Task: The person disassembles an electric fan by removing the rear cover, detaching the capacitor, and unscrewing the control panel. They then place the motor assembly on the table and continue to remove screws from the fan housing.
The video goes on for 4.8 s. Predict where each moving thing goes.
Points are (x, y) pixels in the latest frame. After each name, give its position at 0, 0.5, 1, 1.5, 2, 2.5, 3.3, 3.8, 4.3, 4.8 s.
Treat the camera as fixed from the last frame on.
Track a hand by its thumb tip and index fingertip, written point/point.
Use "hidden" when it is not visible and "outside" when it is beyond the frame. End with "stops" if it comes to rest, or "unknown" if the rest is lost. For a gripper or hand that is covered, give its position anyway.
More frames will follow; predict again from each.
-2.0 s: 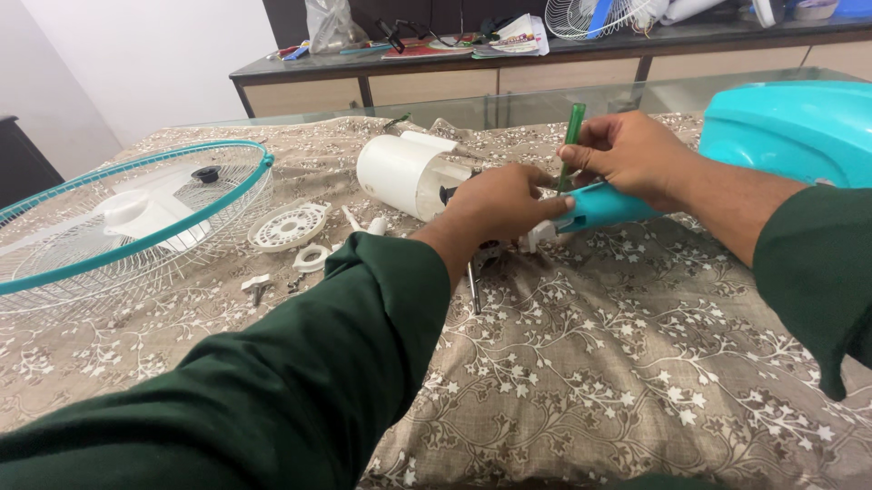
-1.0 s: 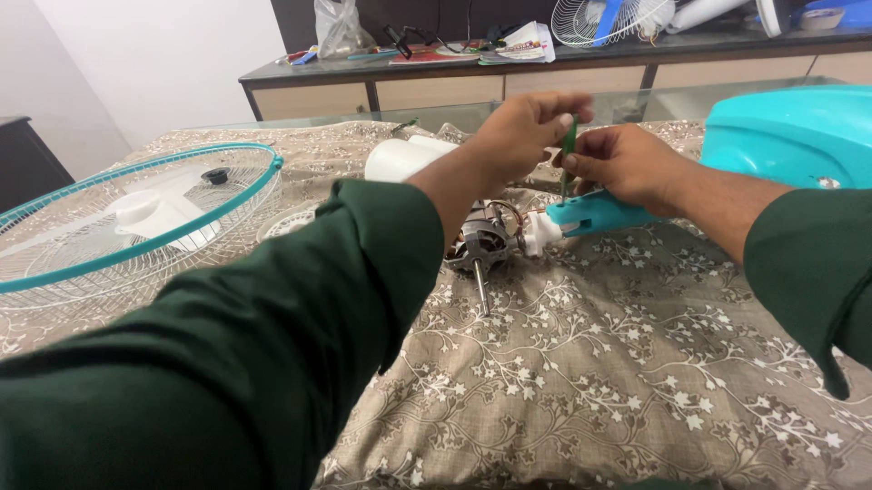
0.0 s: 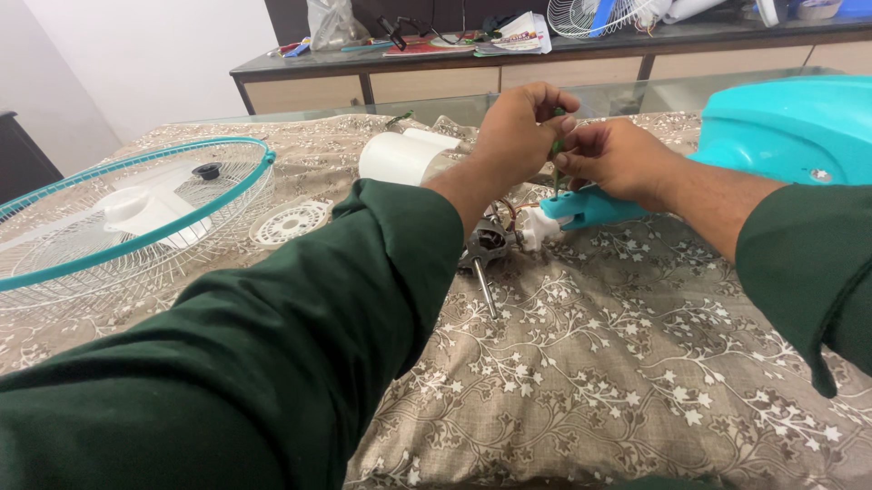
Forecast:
green screwdriver: (557, 152) (561, 151) (569, 135) (591, 142) (591, 141) (584, 152) (578, 154) stops
teal fan stand with attached motor: (619, 210) (619, 210) (619, 210) (633, 205) (650, 213) stops
left hand: (569, 122)/(570, 110) (575, 121)/(564, 110) (596, 131)/(567, 123) (594, 179)/(543, 169) (594, 259)/(553, 215) (591, 258)/(552, 212) (591, 258)/(551, 209) (573, 116)/(579, 88) (586, 121)/(601, 117) (609, 125)/(585, 125)
right hand: (555, 162)/(554, 165) (557, 164)/(562, 158) (560, 171)/(557, 168) (582, 160)/(574, 154) (585, 144)/(586, 150) (579, 161)/(575, 165) (573, 165)/(571, 166) (568, 173)/(570, 172) (572, 172)/(558, 163) (573, 172)/(565, 170)

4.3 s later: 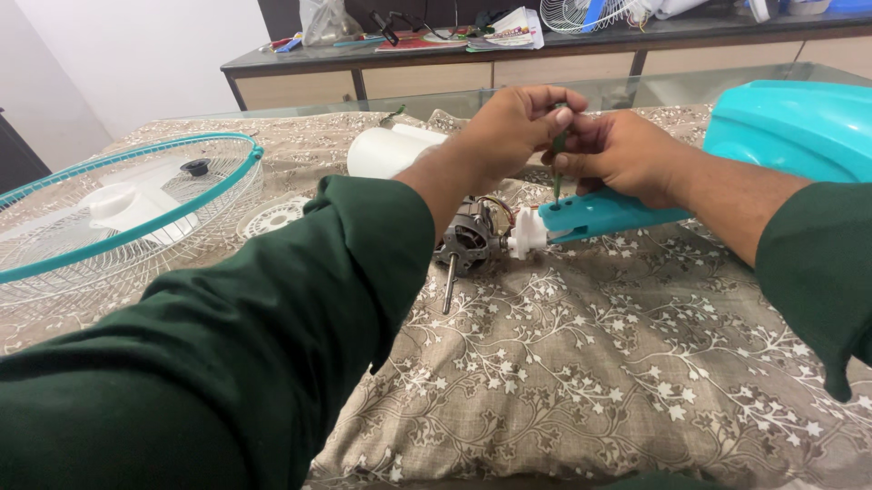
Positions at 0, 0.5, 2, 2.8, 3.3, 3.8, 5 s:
green screwdriver: (559, 152) (562, 151) (561, 146) (614, 48) (566, 124) (557, 145) (556, 147)
left hand: (571, 113)/(586, 109) (593, 117)/(570, 117) (573, 119)/(568, 112) (451, 36)/(461, 49) (475, 87)/(478, 90) (554, 107)/(563, 100) (552, 118)/(580, 100)
right hand: (557, 164)/(544, 155) (559, 164)/(551, 162) (558, 158)/(542, 157) (599, 53)/(601, 66) (560, 126)/(557, 133) (548, 157)/(550, 159) (545, 164)/(547, 158)

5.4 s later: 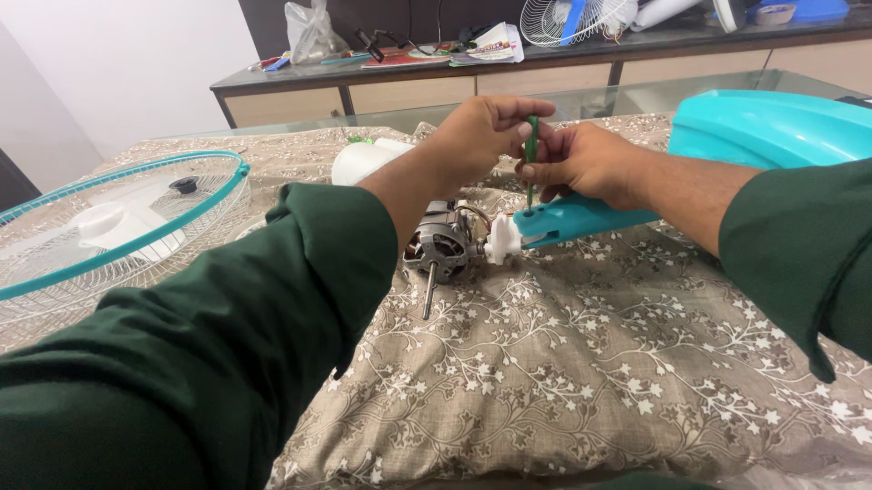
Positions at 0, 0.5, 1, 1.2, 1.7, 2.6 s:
left hand: (528, 127)/(551, 111) (543, 143)/(526, 131) (532, 140)/(557, 116) (532, 146)/(546, 130) (551, 145)/(524, 137) (542, 133)/(546, 116)

